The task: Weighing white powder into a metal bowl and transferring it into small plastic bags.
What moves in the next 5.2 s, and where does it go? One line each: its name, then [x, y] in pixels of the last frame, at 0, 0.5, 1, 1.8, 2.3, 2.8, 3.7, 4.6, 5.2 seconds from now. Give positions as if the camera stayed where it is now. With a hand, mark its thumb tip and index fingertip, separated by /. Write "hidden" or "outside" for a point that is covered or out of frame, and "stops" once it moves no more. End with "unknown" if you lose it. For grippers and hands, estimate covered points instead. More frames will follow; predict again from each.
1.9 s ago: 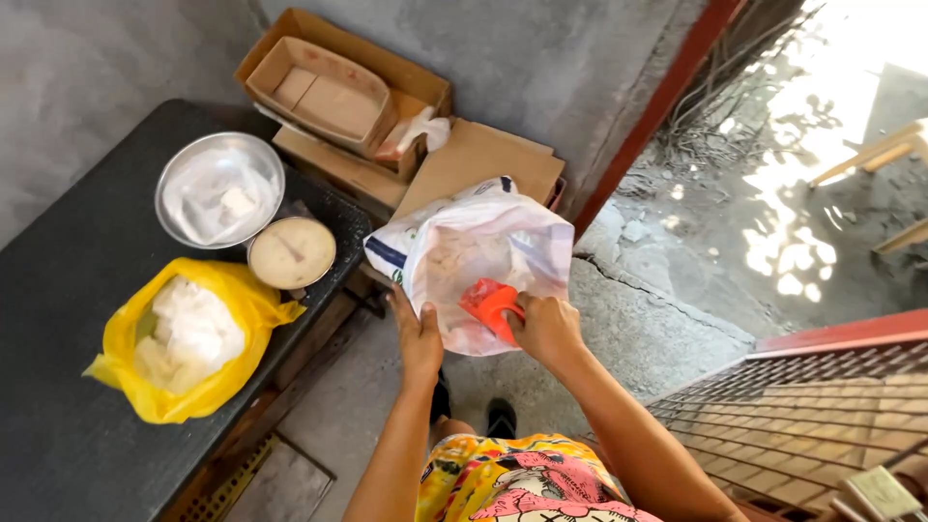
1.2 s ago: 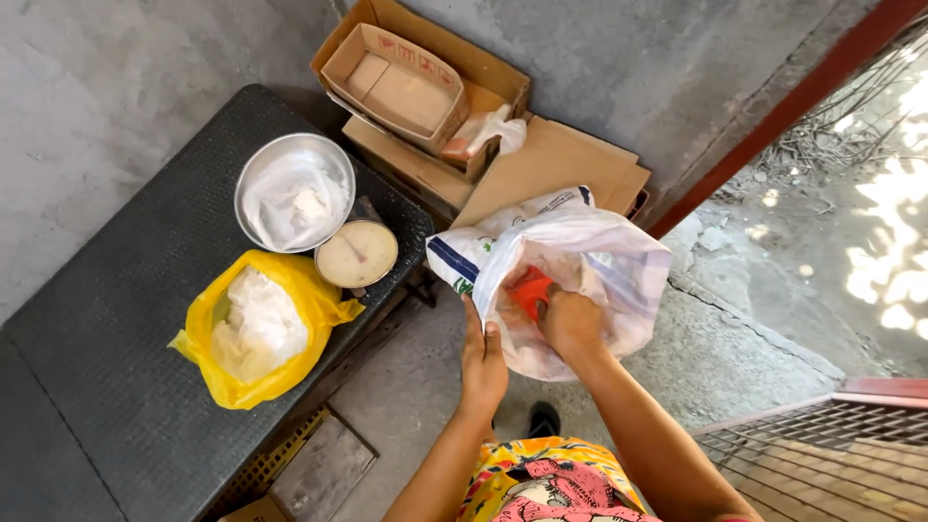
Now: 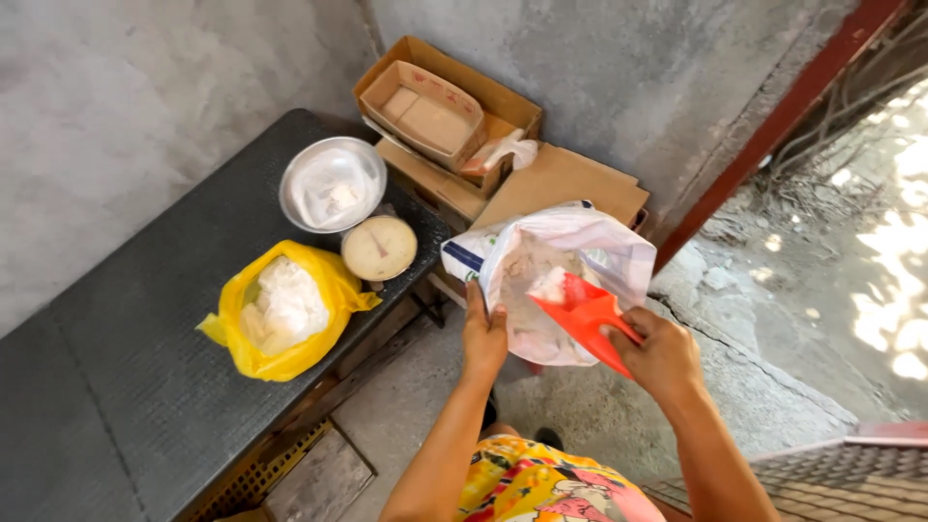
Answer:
red plastic scoop: [587, 318] [549, 319] [432, 247] [314, 197] [332, 180] [551, 251] [578, 305] [566, 286] [571, 311]
left hand: [501, 306]/[474, 281] [466, 299]/[433, 270] [329, 260]/[291, 238] [309, 216]/[307, 202] [310, 220]/[288, 195] [451, 241]/[429, 209] [558, 251]/[551, 232] [559, 227]/[553, 226] [560, 243]/[553, 228]
right hand: [605, 331]/[622, 319] [571, 322]/[585, 321] [456, 248]/[471, 239] [327, 191]/[330, 187] [351, 186]/[361, 170] [578, 265]/[591, 261] [591, 319]/[589, 301] [576, 307]/[575, 283] [584, 328]/[588, 302]

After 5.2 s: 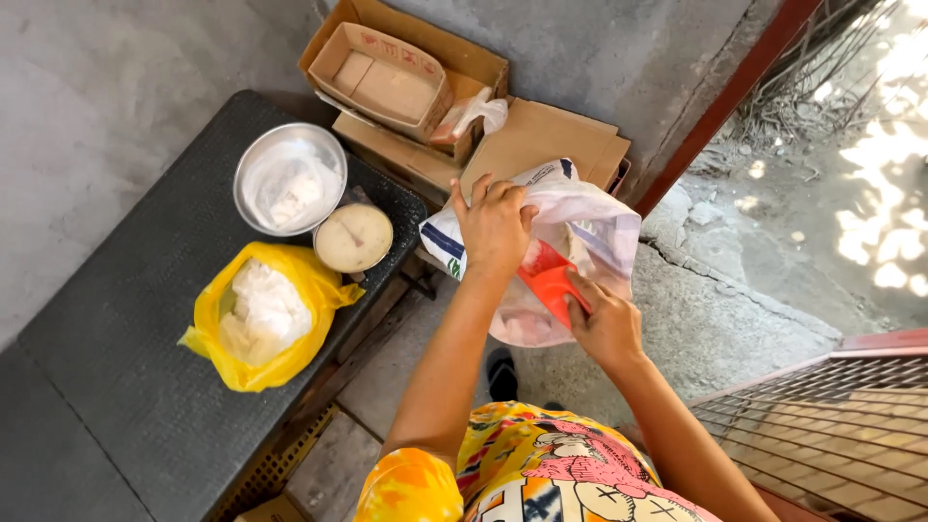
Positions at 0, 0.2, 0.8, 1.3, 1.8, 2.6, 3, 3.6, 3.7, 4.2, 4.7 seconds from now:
red plastic scoop: [554, 281] [559, 300] [457, 293] [292, 213] [241, 187] [227, 176] [300, 188] [461, 221] [495, 225] [601, 311] [535, 263]
left hand: [533, 211]/[524, 196] [516, 239]/[506, 221] [364, 293]/[351, 283] [192, 262]/[180, 249] [244, 230]/[237, 209] [237, 220]/[213, 194] [193, 224]/[164, 197] [354, 253]/[342, 222] [373, 251]/[359, 221] [485, 238]/[466, 215] [473, 238]/[463, 233]
right hand: [569, 298]/[571, 270] [585, 319]/[585, 289] [498, 310]/[500, 271] [320, 216]/[324, 189] [259, 182]/[249, 169] [247, 178]/[248, 162] [330, 193]/[338, 176] [493, 241]/[505, 230] [528, 245]/[539, 234] [633, 321]/[644, 308] [554, 273]/[559, 243]

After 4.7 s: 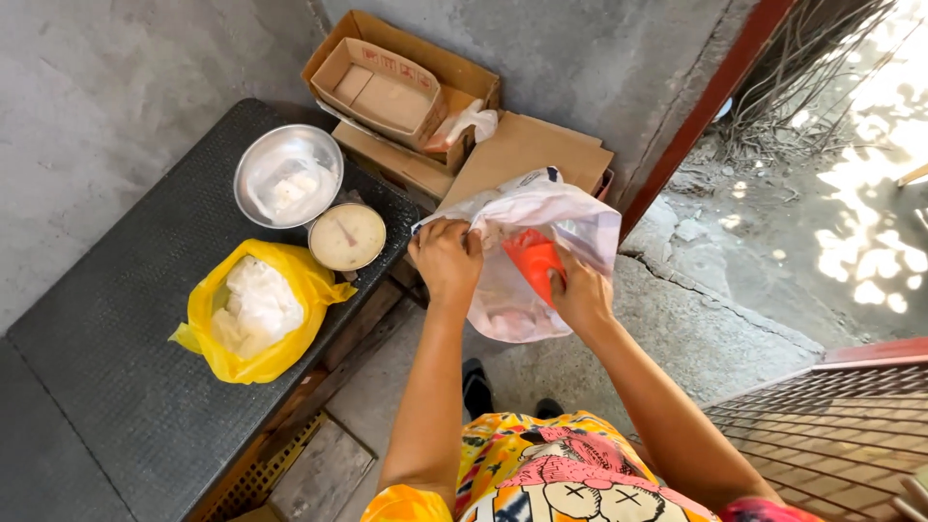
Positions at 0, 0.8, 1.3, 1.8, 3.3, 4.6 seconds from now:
red plastic scoop: [535, 262] [526, 255] [518, 261] [513, 252] [360, 212] [238, 171]
left hand: [476, 235]/[467, 231] [468, 219]/[464, 220] [468, 219]/[465, 219] [468, 219]/[463, 220] [228, 248]/[216, 235] [245, 215]/[229, 193]
right hand: [553, 273]/[558, 244] [546, 267]/[544, 244] [534, 277]/[533, 252] [529, 263]/[527, 241] [398, 213]/[385, 178] [255, 164]/[242, 155]

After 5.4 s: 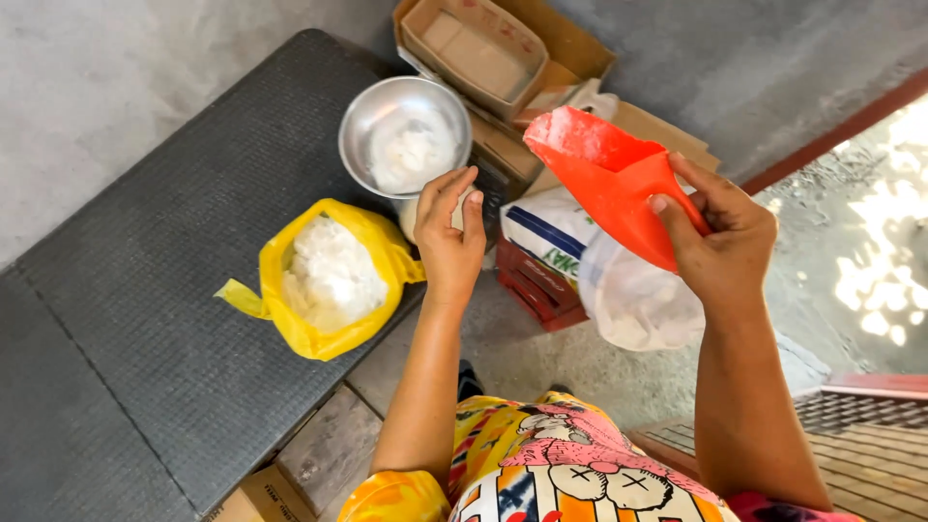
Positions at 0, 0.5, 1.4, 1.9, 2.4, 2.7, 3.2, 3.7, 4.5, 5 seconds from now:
red plastic scoop: [612, 181] [773, 301] [619, 254] [618, 269] [626, 264] [635, 255] [637, 251] [686, 296] [619, 263] [470, 141]
left hand: [474, 193]/[471, 170] [620, 255]/[611, 233] [619, 269]/[614, 246] [628, 270]/[624, 244] [625, 267]/[620, 242] [624, 267]/[620, 241] [619, 269]/[614, 244] [626, 279]/[615, 255] [494, 274]/[491, 256] [371, 160]/[369, 140]
right hand: [661, 200]/[678, 161] [829, 319]/[840, 285] [637, 265]/[625, 247] [632, 278]/[628, 258] [647, 272]/[646, 250] [652, 267]/[651, 248] [655, 261]/[655, 240] [718, 311]/[722, 283] [664, 273]/[669, 235] [505, 147]/[496, 108]

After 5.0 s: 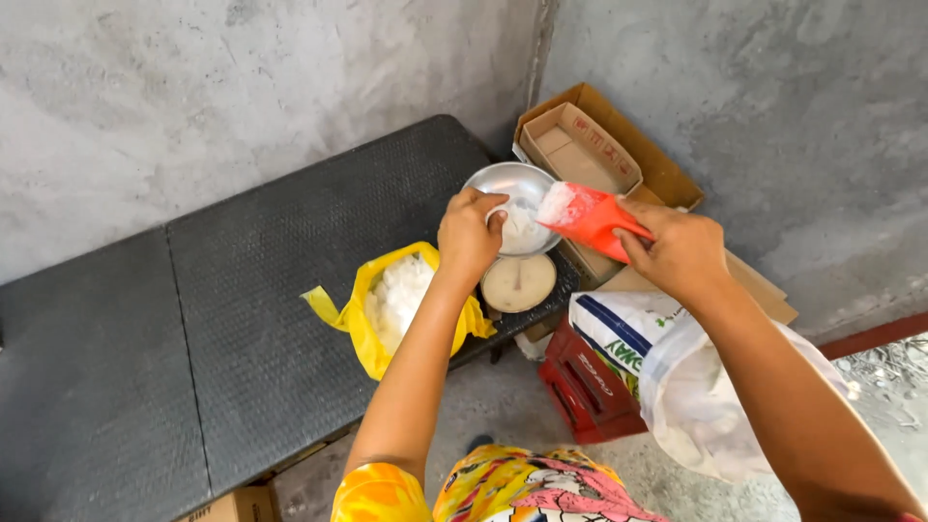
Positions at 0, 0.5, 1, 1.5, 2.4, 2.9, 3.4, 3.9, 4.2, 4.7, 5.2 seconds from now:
red plastic scoop: [590, 219] [546, 195] [551, 188] [611, 231] [858, 411] [804, 470] [714, 372] [696, 371] [704, 398] [679, 373] [697, 382]
left hand: [500, 213]/[504, 198] [494, 208]/[499, 197] [479, 205]/[492, 186] [507, 200]/[504, 176] [704, 351]/[689, 317] [732, 352]/[718, 334] [704, 353]/[695, 329] [694, 356]/[686, 329] stops
right hand: [619, 232]/[621, 200] [565, 215]/[560, 210] [573, 198]/[573, 195] [644, 249]/[648, 241] [904, 458]/[913, 452] [841, 504]/[850, 494] [729, 392]/[735, 388] [717, 392]/[717, 389] [723, 417]/[726, 416] [693, 392]/[696, 394] [714, 401]/[716, 392]

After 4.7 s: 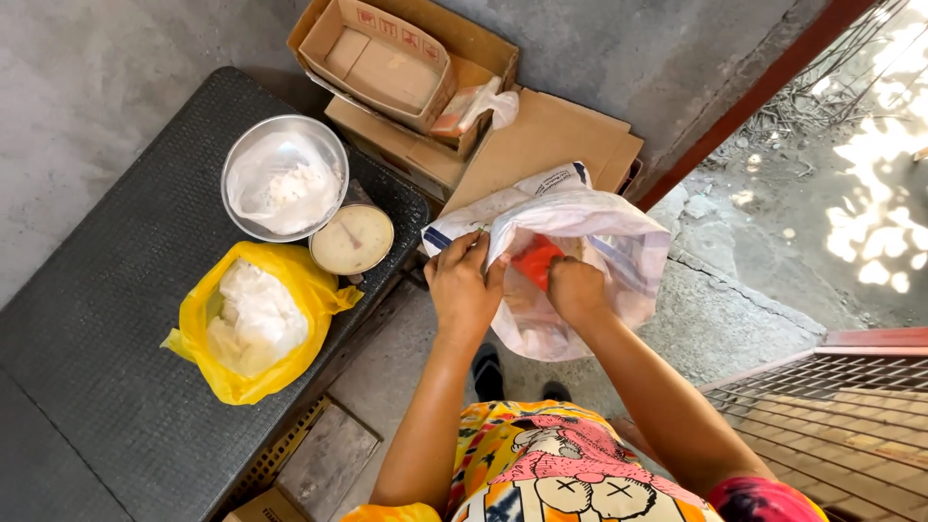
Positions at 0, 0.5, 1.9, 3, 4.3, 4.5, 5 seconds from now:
red plastic scoop: [536, 261] [543, 269] [485, 316] [273, 161] [307, 210] [366, 229] [554, 256]
left hand: [505, 258]/[485, 236] [507, 262]/[486, 241] [362, 346]/[341, 324] [250, 198]/[242, 195] [212, 242]/[187, 216] [243, 268]/[225, 244] [418, 284]/[413, 265]
right hand: [553, 273]/[558, 273] [561, 280]/[563, 270] [536, 326]/[542, 299] [306, 165]/[290, 145] [342, 222]/[354, 196] [403, 245]/[412, 223] [611, 278]/[614, 258]

